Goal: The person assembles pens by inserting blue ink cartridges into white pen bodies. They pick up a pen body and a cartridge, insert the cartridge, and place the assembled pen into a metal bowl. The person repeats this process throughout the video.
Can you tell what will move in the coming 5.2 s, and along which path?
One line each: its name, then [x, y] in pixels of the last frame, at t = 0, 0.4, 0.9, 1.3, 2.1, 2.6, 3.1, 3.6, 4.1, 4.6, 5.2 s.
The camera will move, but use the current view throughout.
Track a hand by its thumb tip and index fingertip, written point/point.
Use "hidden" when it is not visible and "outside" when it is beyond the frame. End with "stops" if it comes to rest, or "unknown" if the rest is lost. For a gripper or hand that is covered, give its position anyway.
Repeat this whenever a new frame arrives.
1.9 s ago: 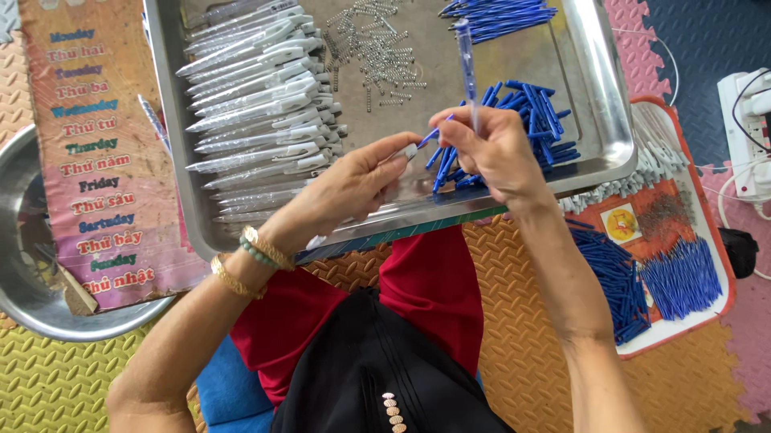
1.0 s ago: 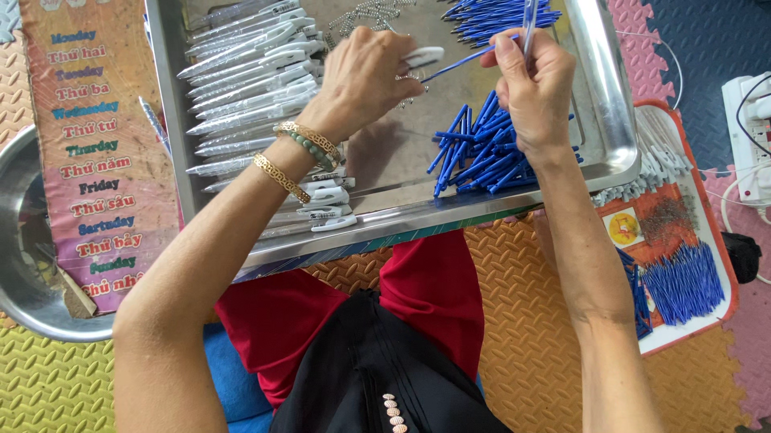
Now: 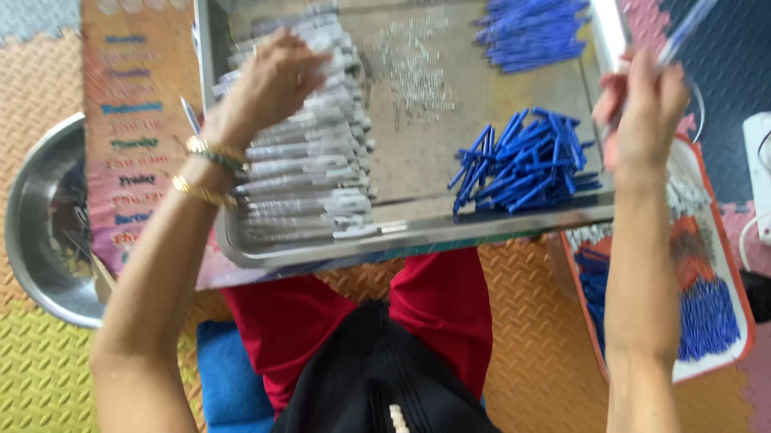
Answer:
clear pen with blue top: [677, 42] [585, 146] [503, 240] [497, 241] [444, 261] [465, 237] [468, 219] [508, 233] [463, 264] [460, 274] [421, 331]
clear pen body with white clip: [193, 120] [194, 130] [196, 140] [188, 173] [344, 263] [353, 270] [390, 281] [355, 265] [365, 270] [368, 270] [372, 252]
left hand: [324, 76]/[331, 62] [246, 76]/[247, 44] [201, 129]/[180, 116] [186, 144]/[170, 124] [328, 251]/[311, 240] [331, 272]/[316, 268] [354, 303]/[389, 271] [361, 264]/[374, 235] [355, 254]/[380, 239] [362, 255]/[380, 234] [367, 255]/[381, 232]
right hand: [643, 50]/[619, 57] [577, 148]/[525, 164] [503, 241]/[466, 262] [488, 239]/[462, 258] [414, 278]/[403, 256] [432, 262]/[424, 250] [434, 247]/[430, 233] [521, 238]/[472, 234] [393, 260]/[405, 257] [385, 261]/[397, 259] [372, 277]/[377, 278]

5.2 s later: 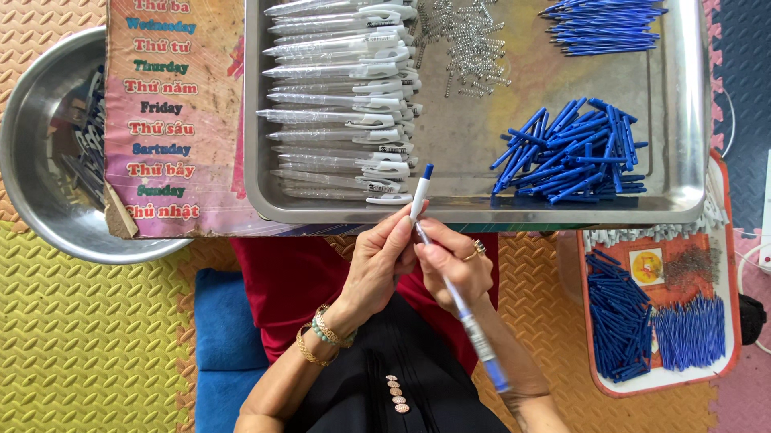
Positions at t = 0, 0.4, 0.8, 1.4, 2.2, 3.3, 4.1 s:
clear pen with blue top: [460, 307] [568, 262] [520, 177] [620, 117] [676, 111] [642, 120] [732, 80]
clear pen body with white clip: [412, 219] [419, 227] [438, 234] [442, 241] [413, 256] [426, 234] [433, 189]
blue pen plunger: [428, 172] [441, 186] [463, 207] [522, 175] [566, 162] [568, 192] hidden
left hand: [405, 221]/[422, 200] [415, 230]/[432, 206] [428, 237]/[451, 215] [433, 247]/[457, 226] [426, 269]/[437, 244] [447, 247]/[441, 249] [446, 201]/[427, 197]
right hand: [413, 245]/[420, 246] [511, 232]/[487, 250] [473, 194]/[458, 199] [567, 145]/[547, 153] [625, 136]/[599, 139] [606, 132]/[597, 142] [663, 86]/[642, 107]

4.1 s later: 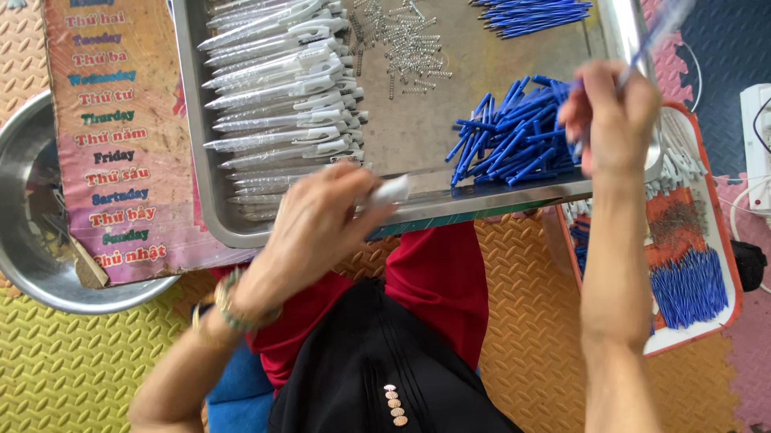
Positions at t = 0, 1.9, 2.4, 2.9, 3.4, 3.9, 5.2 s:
clear pen with blue top: [648, 42] [559, 366] [498, 280] [464, 259] [460, 247] [459, 247] [504, 249]
clear pen body with white clip: hidden outside hidden hidden hidden hidden [148, 31]
left hand: [393, 206]/[377, 204] [234, 65]/[228, 22] [199, 56]/[192, 18] [196, 78]/[185, 33] [201, 92]/[206, 64] [206, 103]/[200, 51] [148, 84]/[150, 73]
right hand: [586, 59]/[573, 82] [500, 375]/[471, 369] [472, 284]/[452, 293] [447, 269]/[437, 278] [446, 257]/[438, 263] [444, 258]/[438, 263] [493, 251]/[494, 275]

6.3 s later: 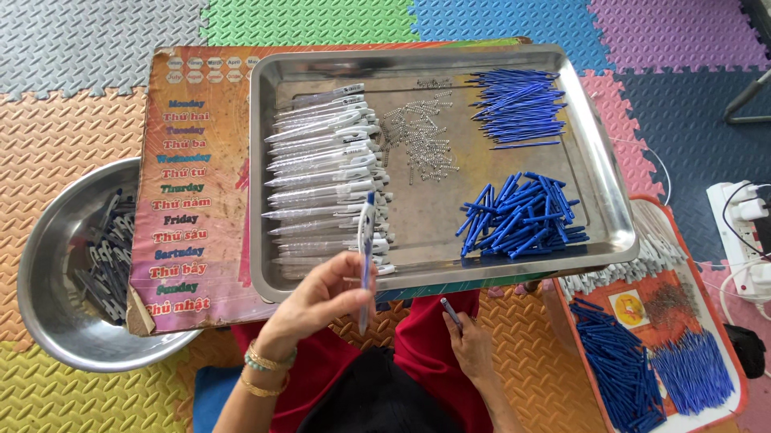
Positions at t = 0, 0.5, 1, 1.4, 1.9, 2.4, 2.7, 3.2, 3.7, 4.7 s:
clear pen with blue top: [452, 313] [465, 301] [464, 280] [455, 277] [499, 299] [502, 289] [501, 294] [496, 303] [493, 313] [467, 191]
clear pen body with white clip: [366, 261] [424, 301] [432, 294] [421, 287] [405, 280] [404, 282] [404, 287] [405, 289] [405, 288] [415, 300]
blue pen plunger: [370, 198] [446, 267] [454, 267] [437, 265] [422, 256] [423, 234] [420, 237] [414, 241] [409, 240] [439, 250]
left hand: [366, 296]/[373, 280] [414, 335]/[430, 293] [420, 318]/[434, 296] [418, 313]/[427, 284] [395, 287]/[411, 288] [394, 272]/[413, 260] [399, 275]/[418, 260] [400, 271]/[422, 270] [400, 273]/[419, 267] [415, 280]/[439, 271]
right hand: [445, 321]/[450, 328] [430, 319]/[428, 289] [429, 298]/[426, 284] [435, 287]/[428, 296] [487, 295]/[460, 297] [446, 281]/[456, 280] [440, 281]/[451, 283] [430, 286]/[442, 289] [428, 289]/[441, 293] [446, 222]/[435, 240]

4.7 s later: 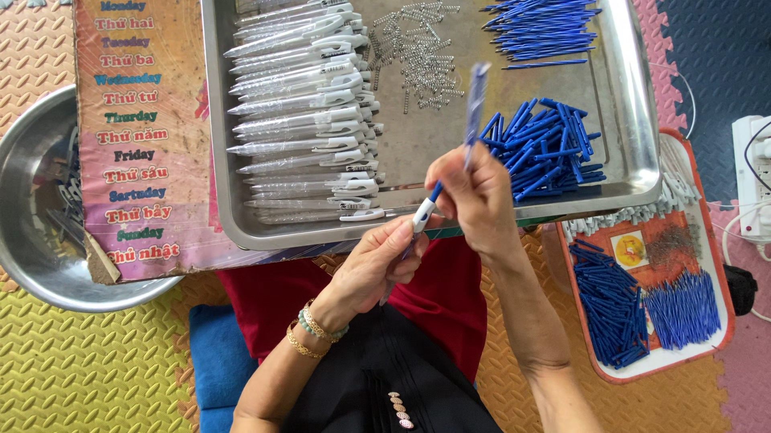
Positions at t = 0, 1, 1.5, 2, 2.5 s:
clear pen with blue top: [473, 118] [570, 102] [546, 148] [461, 170] [456, 166]
clear pen body with white clip: [407, 247] [414, 274] [413, 243] [326, 151] [343, 146]
blue pen plunger: [435, 192] [518, 162] hidden hidden hidden
left hand: [408, 225]/[435, 214] [423, 252]/[448, 234] [421, 241]/[438, 216] [396, 192]/[399, 200] [404, 167]/[406, 206]
right hand: [445, 158]/[431, 179] [540, 128]/[536, 142] [514, 172]/[495, 193] [448, 172]/[425, 180] [442, 164]/[428, 183]

